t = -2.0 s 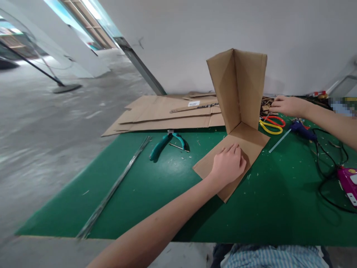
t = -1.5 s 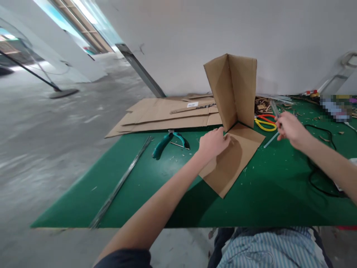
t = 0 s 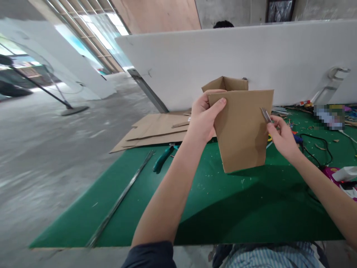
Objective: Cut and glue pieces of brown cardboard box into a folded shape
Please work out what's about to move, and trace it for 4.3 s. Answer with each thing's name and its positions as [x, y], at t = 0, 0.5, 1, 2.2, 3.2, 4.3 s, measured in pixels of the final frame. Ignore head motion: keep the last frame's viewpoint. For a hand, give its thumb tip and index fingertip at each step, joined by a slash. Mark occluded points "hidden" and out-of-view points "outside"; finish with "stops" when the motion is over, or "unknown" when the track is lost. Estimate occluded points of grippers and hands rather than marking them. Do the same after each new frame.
flat brown cardboard piece: [243, 130] [241, 132] [237, 129] [228, 111] [230, 121] [227, 123]
utility knife: [268, 119] [264, 110] [252, 110] [241, 105] [245, 108] [239, 107]
left hand: [225, 98]/[224, 93] [227, 102]/[222, 89] [229, 101]/[229, 99] [220, 104]/[221, 99] [222, 103]/[223, 101] [218, 102]/[218, 101]
right hand: [269, 124]/[267, 118] [264, 124]/[262, 126] [257, 125]/[252, 114] [256, 126]/[248, 108] [254, 126]/[254, 112] [254, 130]/[248, 111]

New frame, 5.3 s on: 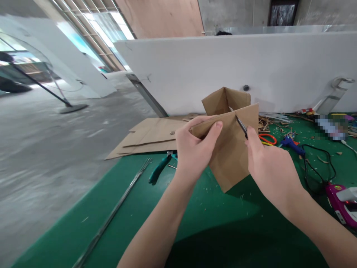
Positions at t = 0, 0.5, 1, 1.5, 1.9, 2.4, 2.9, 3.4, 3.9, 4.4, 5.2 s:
flat brown cardboard piece: [230, 146] [232, 148] [233, 149] [230, 148] [232, 149] [234, 150] [234, 151] [229, 144] [224, 140] [229, 142] [228, 142]
utility knife: [244, 130] [247, 132] [251, 139] [250, 139] [248, 134] [250, 139] [251, 145] [244, 132] [240, 128] [245, 133] [244, 137]
left hand: [220, 123]/[220, 121] [224, 126]/[224, 123] [224, 126]/[224, 125] [224, 126]/[224, 126] [225, 126]/[225, 125] [227, 128]/[226, 125] [226, 128]/[226, 126] [222, 123]/[221, 120] [215, 121]/[216, 117] [222, 123]/[223, 120] [221, 122]/[221, 120]
right hand: [254, 151]/[251, 131] [258, 158]/[255, 137] [263, 166]/[258, 144] [259, 159]/[257, 145] [259, 155]/[254, 136] [265, 166]/[258, 144] [263, 172]/[257, 150] [250, 151]/[250, 137] [244, 138]/[243, 141] [249, 147]/[252, 153] [244, 149]/[247, 154]

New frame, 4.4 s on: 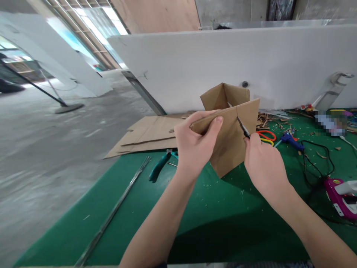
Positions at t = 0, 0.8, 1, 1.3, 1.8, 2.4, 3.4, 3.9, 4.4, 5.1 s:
utility knife: [244, 129] [243, 133] [243, 135] [244, 139] [243, 130] [244, 134] [245, 144] [244, 143] [241, 138] [243, 144]
right hand: [248, 143]/[251, 148] [244, 145]/[246, 149] [245, 146]/[247, 150] [246, 150]/[248, 155] [245, 142]/[247, 146] [245, 144]/[248, 148] [247, 155]/[250, 160] [246, 155]/[249, 160] [243, 147]/[246, 151] [245, 155]/[248, 161]

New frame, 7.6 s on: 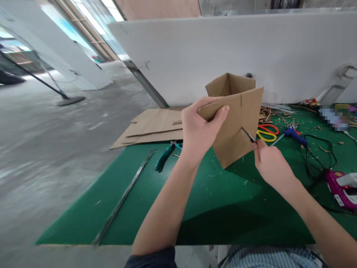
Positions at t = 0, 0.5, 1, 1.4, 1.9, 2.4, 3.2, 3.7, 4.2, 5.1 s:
flat brown cardboard piece: [234, 126] [242, 115] [229, 133] [229, 144] [231, 147] [232, 148] [232, 148] [231, 148] [232, 149] [254, 132]
utility knife: [250, 137] [259, 127] [269, 146] [261, 149] [259, 150] [259, 151] [260, 151] [260, 151] [259, 153] [286, 125]
folded cardboard corner shape: [229, 85] [229, 85] [217, 88] [198, 126] stops
left hand: [227, 108]/[225, 101] [238, 120]/[229, 129] [237, 121]/[225, 127] [242, 134]/[229, 134] [247, 134]/[236, 132] [249, 135]/[239, 133] [250, 135]/[241, 134] [248, 135]/[240, 134] [251, 126]/[241, 134] [244, 124]/[240, 127]
right hand: [255, 146]/[256, 151] [263, 132]/[261, 143] [275, 157]/[272, 167] [266, 160]/[267, 163] [265, 160]/[265, 164] [265, 161]/[266, 165] [265, 161]/[266, 165] [264, 161]/[265, 164] [264, 163]/[266, 167] [272, 130]/[272, 127]

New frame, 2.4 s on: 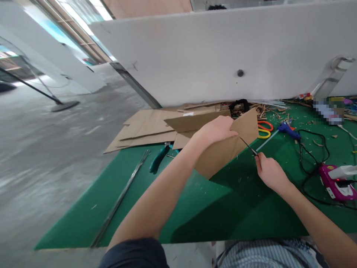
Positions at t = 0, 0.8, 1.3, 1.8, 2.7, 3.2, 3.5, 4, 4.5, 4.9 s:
flat brown cardboard piece: [222, 147] [222, 148] [222, 148] [223, 148] [242, 130] [237, 133] [237, 134] [238, 135] [239, 137] [241, 139]
utility knife: [252, 149] [252, 149] [252, 149] [252, 150] [274, 122] [274, 120] [275, 121] [274, 119] [273, 121] [275, 123]
left hand: [239, 133]/[230, 132] [239, 134]/[231, 133] [238, 133]/[231, 133] [241, 124]/[232, 133] [231, 123]/[228, 126] [229, 120]/[229, 121] [228, 121]/[228, 123] [228, 121]/[228, 122] [226, 123]/[225, 124] [228, 125]/[204, 113]
right hand: [257, 158]/[259, 162] [257, 158]/[259, 162] [257, 158]/[258, 161] [257, 161]/[259, 164] [260, 127]/[262, 124] [257, 130]/[258, 123] [256, 130]/[257, 123] [256, 130]/[258, 123] [256, 131]/[258, 126] [256, 133]/[258, 129]

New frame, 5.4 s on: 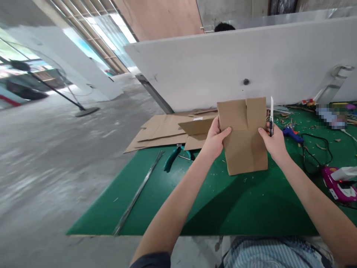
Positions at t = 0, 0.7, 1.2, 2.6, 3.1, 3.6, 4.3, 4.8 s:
flat brown cardboard piece: [244, 136] [243, 136] [244, 141] [248, 121] [243, 125] [246, 116] [242, 126] [242, 121]
utility knife: [272, 123] [266, 119] [265, 121] [277, 111] [268, 119] [280, 108] [257, 116] [261, 113]
left hand: [233, 128]/[228, 116] [233, 125]/[228, 117] [233, 128]/[230, 120] [227, 124]/[229, 121] [225, 123]/[229, 117] [229, 129]/[230, 125] [227, 132]/[236, 130] [223, 131]/[230, 129]
right hand: [259, 129]/[262, 125] [255, 125]/[258, 125] [254, 127]/[259, 126] [262, 118]/[269, 117] [263, 129]/[259, 130] [269, 113]/[270, 108] [257, 121]/[260, 121] [258, 119]/[263, 121]

